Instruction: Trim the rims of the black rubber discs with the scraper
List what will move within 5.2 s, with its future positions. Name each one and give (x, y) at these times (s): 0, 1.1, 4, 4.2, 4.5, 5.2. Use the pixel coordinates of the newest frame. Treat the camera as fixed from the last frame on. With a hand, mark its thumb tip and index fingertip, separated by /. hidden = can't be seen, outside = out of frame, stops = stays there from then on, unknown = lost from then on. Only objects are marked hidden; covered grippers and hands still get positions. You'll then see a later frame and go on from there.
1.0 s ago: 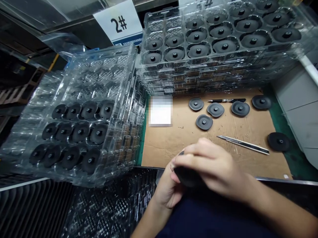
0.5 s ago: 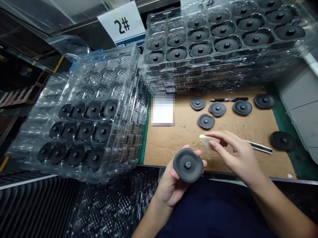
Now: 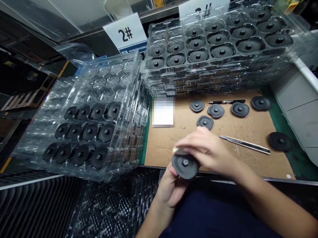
black rubber disc: (186, 163) (198, 162) hidden hidden hidden hidden
cream wedge-shaped scraper pad: (177, 150) (193, 147) stops
black rubber disc: hidden hidden outside hidden (240, 153) (184, 162)
left hand: (174, 165)/(184, 151) (204, 178)/(181, 141) unknown
right hand: (187, 152)/(178, 152) (215, 163)/(208, 154) outside unknown

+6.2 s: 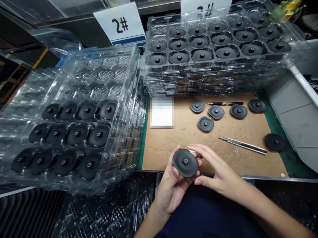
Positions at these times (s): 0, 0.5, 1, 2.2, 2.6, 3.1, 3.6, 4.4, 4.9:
cream wedge-shaped scraper pad: (194, 149) (194, 149) (194, 149) (194, 149) (194, 149) (194, 149) (193, 151) (179, 149) (191, 174)
black rubber disc: (185, 162) (189, 166) (284, 139) hidden (285, 142) stops
black rubber disc: (238, 111) (238, 111) (238, 111) (257, 101) (256, 124) (206, 172) (174, 160) (189, 163) (197, 164)
black rubber disc: (257, 106) (257, 106) (257, 106) (256, 101) (237, 120) (232, 130) stops
left hand: (178, 169)/(179, 148) (178, 166)/(187, 149) (206, 155)/(214, 152) (212, 161)/(214, 157) (208, 159)/(214, 156) (195, 163)/(206, 157) (169, 164)/(174, 148) (192, 167)/(185, 144) (203, 177)/(195, 146)
right hand: (193, 182)/(188, 150) (195, 187)/(189, 150) (270, 142)/(291, 135) (252, 105)/(263, 89) (246, 131)/(258, 108) (210, 188)/(199, 158) (198, 152)/(196, 142) (193, 164)/(181, 157) (216, 178)/(200, 169)

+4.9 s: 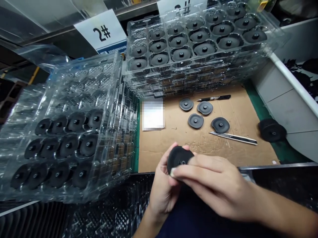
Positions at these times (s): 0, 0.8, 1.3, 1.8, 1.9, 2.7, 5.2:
cream wedge-shaped scraper pad: (173, 173) (190, 161) (195, 158) (182, 157) (174, 162) (174, 169) (161, 164)
black rubber disc: (181, 163) (176, 160) (173, 159) (173, 158) (174, 156) (174, 159) (180, 152)
right hand: (193, 175)/(177, 168) (189, 156)/(173, 156) (198, 151)/(193, 150) (192, 166)/(178, 161) (193, 165)/(180, 162) (180, 168)/(166, 166) (180, 160)/(166, 156)

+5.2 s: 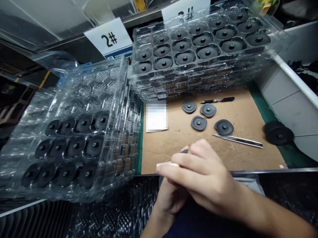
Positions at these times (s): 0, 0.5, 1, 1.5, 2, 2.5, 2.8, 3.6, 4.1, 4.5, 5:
cream wedge-shaped scraper pad: (166, 165) (198, 144) (167, 172) (198, 140) (211, 151) (180, 150) (182, 146) stops
black rubber disc: (184, 155) (178, 161) (182, 168) (187, 177) (189, 177) (175, 173) (170, 169) (194, 179) (200, 173) (197, 169) (196, 167)
left hand: (176, 168)/(180, 152) (168, 171)/(173, 147) unknown
right hand: (185, 162)/(171, 157) (198, 149)/(191, 144) (187, 179)/(170, 172) (204, 143)/(194, 139) (212, 153)/(205, 147) (184, 147)/(178, 147) (194, 152)/(186, 148) (202, 183)/(199, 177) (221, 178)/(225, 175) (216, 174)/(213, 169) (214, 169)/(219, 173)

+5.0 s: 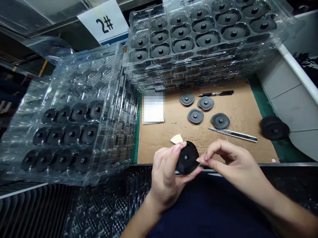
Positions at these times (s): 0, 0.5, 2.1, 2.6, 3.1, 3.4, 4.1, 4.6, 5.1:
black rubber disc: hidden hidden hidden (313, 71) (290, 101) (214, 156) (174, 145) (168, 149) (169, 149)
metal utility knife: (234, 134) (234, 134) (234, 134) (234, 134) (234, 134) (234, 134) (233, 142) (215, 162) (216, 164)
left hand: (194, 169)/(176, 150) (196, 170)/(168, 141) unknown
right hand: (204, 160)/(208, 163) (217, 155)/(212, 152) outside (298, 70)/(303, 64) (293, 96)/(276, 83) (214, 151)/(200, 140) (234, 142)/(236, 141) (217, 170)/(207, 153) (218, 170)/(209, 154)

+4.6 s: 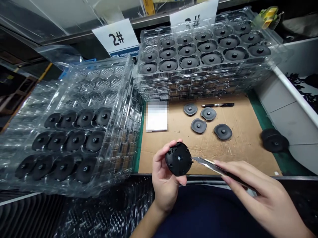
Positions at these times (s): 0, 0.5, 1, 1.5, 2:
black rubber disc: (178, 159) (179, 159) (180, 157) (175, 155) (192, 162)
metal utility knife: (225, 174) (225, 175) (224, 174) (231, 157) (233, 150)
left hand: (187, 184)/(167, 150) (191, 186)/(168, 151) (191, 184)/(169, 151) (183, 176)/(163, 148) (182, 177)/(183, 148)
right hand: (226, 182)/(216, 165) (227, 182)/(217, 165) (227, 181)/(216, 164) (232, 162)/(225, 151) (203, 172)/(194, 157)

